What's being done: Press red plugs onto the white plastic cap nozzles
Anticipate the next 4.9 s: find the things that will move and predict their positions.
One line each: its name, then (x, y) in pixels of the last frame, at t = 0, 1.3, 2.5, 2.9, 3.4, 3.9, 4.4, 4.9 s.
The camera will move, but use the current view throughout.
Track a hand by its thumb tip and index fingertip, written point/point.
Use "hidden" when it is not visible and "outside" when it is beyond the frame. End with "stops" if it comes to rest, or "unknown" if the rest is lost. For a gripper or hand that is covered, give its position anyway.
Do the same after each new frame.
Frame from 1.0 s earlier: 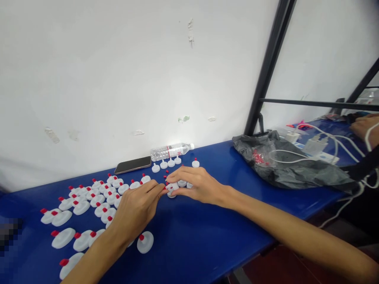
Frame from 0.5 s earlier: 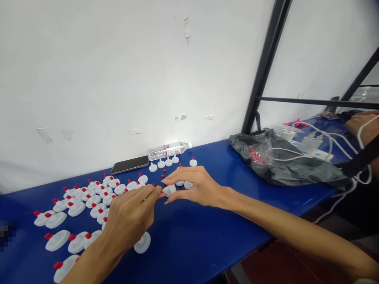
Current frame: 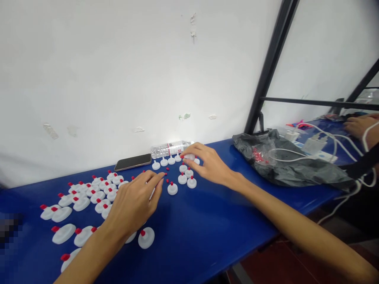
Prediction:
white plastic nozzle cap: (189, 158) (199, 173) stops
white plastic nozzle cap: (178, 158) (178, 158) (174, 180) (174, 183) (168, 174) (167, 178) (167, 176) (195, 144)
small red plug: (182, 156) hidden hidden hidden hidden hidden hidden (199, 167)
small red plug: hidden hidden hidden hidden (160, 175) (157, 178) (159, 176) (191, 143)
left hand: (162, 180)/(165, 174) (159, 190)/(167, 192) (161, 172)/(161, 176) (167, 177)/(166, 178) (163, 173)/(161, 187) (157, 173)/(154, 193) (157, 174)/(153, 191) (160, 180)/(161, 185)
right hand: (185, 161)/(181, 157) (183, 155)/(182, 158) (162, 188)/(161, 165) (162, 192)/(160, 168) (164, 188)/(164, 169) (162, 192)/(164, 174) (160, 188)/(159, 175) (190, 145)/(190, 145)

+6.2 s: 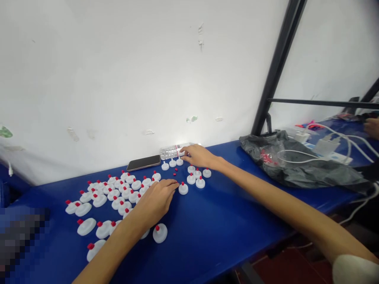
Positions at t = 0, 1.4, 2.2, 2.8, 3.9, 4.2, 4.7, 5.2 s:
white plastic nozzle cap: (179, 162) (183, 172) (183, 179) (185, 179) (179, 177) (179, 177) (182, 184) (187, 166)
small red plug: hidden (170, 169) (177, 176) (178, 176) (172, 171) (174, 172) (179, 177) (184, 158)
left hand: (172, 189)/(181, 186) (171, 173)/(170, 171) (177, 177)/(177, 177) (179, 177)/(177, 177) (173, 172)/(174, 168) (175, 174)/(175, 173) (181, 180)/(182, 180) (175, 173)/(176, 171)
right hand: (182, 158)/(180, 156) (176, 178)/(173, 167) (177, 181)/(171, 168) (177, 181)/(171, 172) (172, 187)/(166, 167) (172, 187)/(171, 172) (179, 186)/(183, 178) (180, 170)/(183, 159)

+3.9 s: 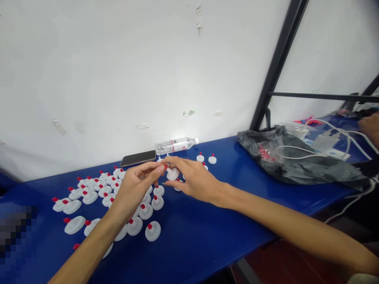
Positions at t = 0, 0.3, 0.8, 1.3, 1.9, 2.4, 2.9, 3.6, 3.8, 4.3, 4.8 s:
white plastic nozzle cap: (172, 174) (173, 173) (176, 181) (181, 161) (194, 145) (192, 159) (193, 162) (193, 162) hidden hidden hidden
white plastic nozzle cap: (168, 158) (168, 158) (168, 158) (168, 158) (168, 158) (168, 158) (168, 158) (168, 158) (168, 158) (168, 159) (153, 168)
small red plug: (166, 167) (167, 168) (174, 174) (179, 153) (190, 142) (192, 154) (193, 155) (194, 157) hidden hidden hidden
left hand: (166, 168)/(168, 164) (168, 170)/(170, 169) (175, 177)/(177, 176) (168, 170)/(171, 167) (163, 168)/(165, 165) (144, 167)/(148, 164) (131, 179)/(142, 170) (146, 165)/(147, 161) (142, 165)/(147, 163) (143, 163)/(146, 163) (162, 169)/(161, 160)
right hand: (166, 184)/(159, 163) (166, 184)/(164, 168) (173, 183)/(178, 174) (175, 166)/(177, 155) (190, 146)/(188, 145) (190, 157)/(190, 157) (192, 152)/(190, 153) (197, 142)/(190, 139) (188, 150)/(181, 149) (164, 154)/(164, 150) (162, 156)/(161, 160)

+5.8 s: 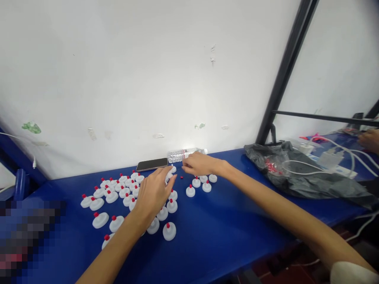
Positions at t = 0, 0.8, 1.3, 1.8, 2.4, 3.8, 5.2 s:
white plastic nozzle cap: (169, 175) (177, 176) (176, 175) (177, 175) (178, 170) (180, 173) (219, 163)
left hand: (174, 175)/(173, 168) (177, 179)/(184, 174) (177, 179)/(184, 175) (178, 178)/(183, 167) (189, 180)/(178, 157) (185, 176)/(178, 162) (163, 170)/(172, 166)
right hand: (184, 169)/(190, 172) (185, 178)/(190, 180) (184, 179)/(188, 178) (182, 178)/(184, 178) (182, 178)/(179, 154) (180, 177)/(174, 165) (218, 161)/(220, 156)

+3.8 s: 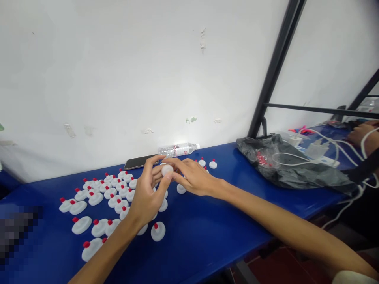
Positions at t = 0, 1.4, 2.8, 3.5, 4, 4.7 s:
white plastic nozzle cap: (168, 170) (211, 158) hidden (209, 159) stops
white plastic nozzle cap: (163, 165) (163, 165) (160, 170) (155, 168) (157, 169) (167, 175)
small red plug: (172, 174) (172, 174) (172, 174) (172, 172) (172, 170) (174, 165)
left hand: (173, 173)/(166, 158) (147, 168)/(159, 163) (159, 172)/(160, 161) (154, 173)/(156, 166) (155, 174)/(158, 169) (168, 179)/(168, 173)
right hand: (168, 175)/(162, 162) (210, 155)/(212, 151) (160, 162)/(167, 172) (173, 172)/(174, 173) (178, 168)/(171, 170) (176, 172)/(174, 166)

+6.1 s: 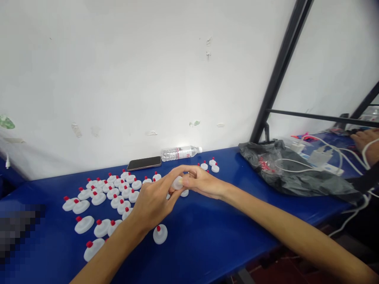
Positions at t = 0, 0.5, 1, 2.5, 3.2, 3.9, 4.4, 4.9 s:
white plastic nozzle cap: (178, 183) (179, 184) (179, 184) (173, 186) (174, 192) (179, 173) (180, 176) (180, 177)
small red plug: hidden hidden hidden (172, 175) (173, 185) (173, 170) (174, 174) (173, 176)
left hand: (184, 183)/(187, 168) (184, 185)/(187, 171) (182, 185)/(188, 174) (185, 185)/(174, 175) (184, 188)/(172, 186) (174, 174)/(174, 168) (173, 174)/(172, 179) (175, 172)/(169, 188)
right hand: (180, 183)/(169, 176) (179, 185)/(171, 178) (177, 187)/(171, 177) (178, 184)/(163, 183) (171, 194)/(160, 192) (175, 175)/(170, 172) (174, 185)/(172, 180) (173, 187)/(173, 177)

